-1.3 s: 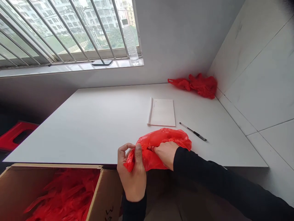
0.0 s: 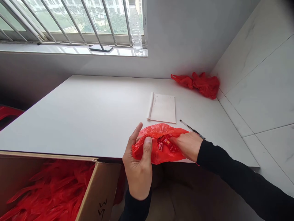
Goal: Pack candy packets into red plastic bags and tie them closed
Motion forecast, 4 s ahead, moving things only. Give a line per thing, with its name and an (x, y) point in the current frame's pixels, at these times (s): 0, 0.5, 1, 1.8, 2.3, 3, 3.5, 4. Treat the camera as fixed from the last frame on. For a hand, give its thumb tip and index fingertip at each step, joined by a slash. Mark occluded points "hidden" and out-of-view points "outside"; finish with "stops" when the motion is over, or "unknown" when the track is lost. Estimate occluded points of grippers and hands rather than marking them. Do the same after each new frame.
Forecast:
red plastic bag with candy packets: (162, 144) (168, 143) (169, 142) (191, 151) (209, 182) (177, 181) (181, 188) (170, 182)
left hand: (150, 138)/(139, 126) (155, 139)/(150, 130) (167, 156)/(159, 132) (120, 119)/(146, 131) (180, 163)/(180, 156) (171, 157)/(187, 166) (172, 175)/(187, 165) (155, 178)/(163, 151)
right hand: (182, 148)/(175, 147) (189, 140)/(183, 142) (184, 145)/(179, 138) unknown

